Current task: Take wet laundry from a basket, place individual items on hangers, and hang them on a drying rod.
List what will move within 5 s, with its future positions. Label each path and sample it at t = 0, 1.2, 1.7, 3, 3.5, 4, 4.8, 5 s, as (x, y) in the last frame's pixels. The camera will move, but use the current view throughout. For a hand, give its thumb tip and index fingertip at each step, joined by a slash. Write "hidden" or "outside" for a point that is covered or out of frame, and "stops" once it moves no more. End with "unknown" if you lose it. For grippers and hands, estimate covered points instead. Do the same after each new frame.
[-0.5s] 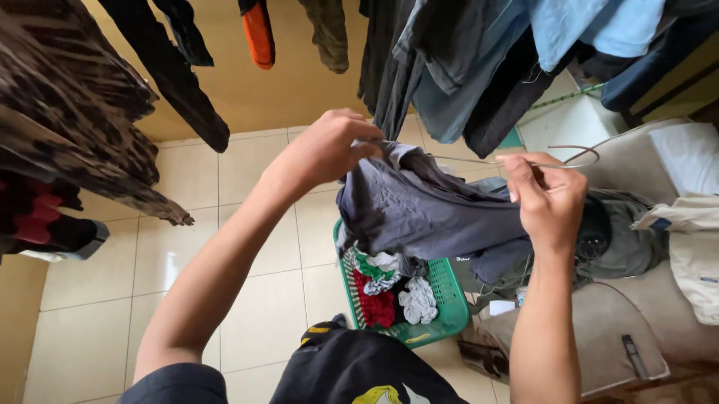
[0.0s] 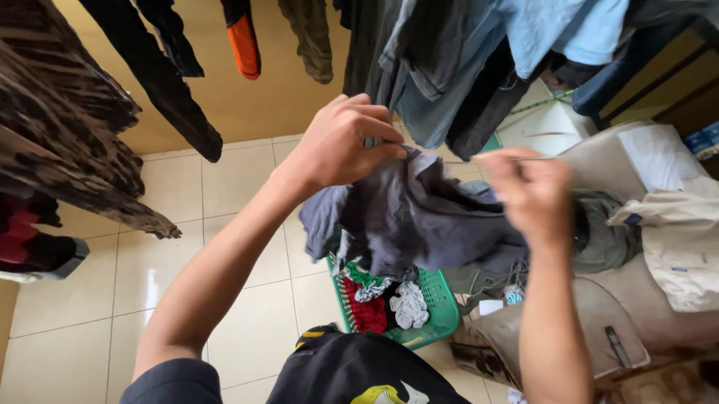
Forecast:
gray-purple T-shirt: (416, 219) (415, 228) (394, 198) (573, 233) (591, 248) (616, 268) (567, 269) (514, 272)
wire hanger: (466, 163) (475, 163) (448, 67) hidden hidden (710, 202) outside (661, 249)
left hand: (399, 158)/(394, 148) (343, 117)/(350, 115) (292, 182)/(288, 179) (347, 230)/(348, 237) (388, 259)/(393, 261) (431, 262)/(430, 274) (351, 238)/(353, 241) (336, 249)/(358, 263)
right hand: (498, 156)/(488, 159) (536, 159)/(523, 160) (515, 68)/(507, 82) unknown

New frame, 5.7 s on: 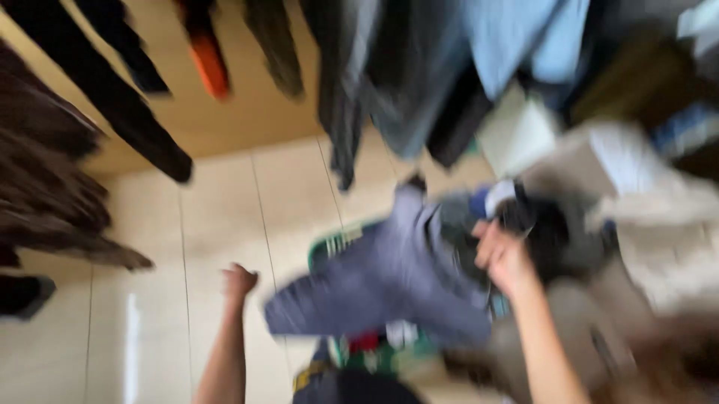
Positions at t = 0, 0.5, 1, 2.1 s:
gray-purple T-shirt: (382, 281) (295, 256) (253, 141) (283, 109)
wire hanger: (461, 236) (338, 191) outside hidden
left hand: (265, 262)/(254, 260) (315, 192)/(318, 187) outside (299, 184)/(299, 186)
right hand: (495, 225)/(480, 233) (350, 236)/(351, 207) (330, 94)/(329, 30) (303, 101)/(313, 109)

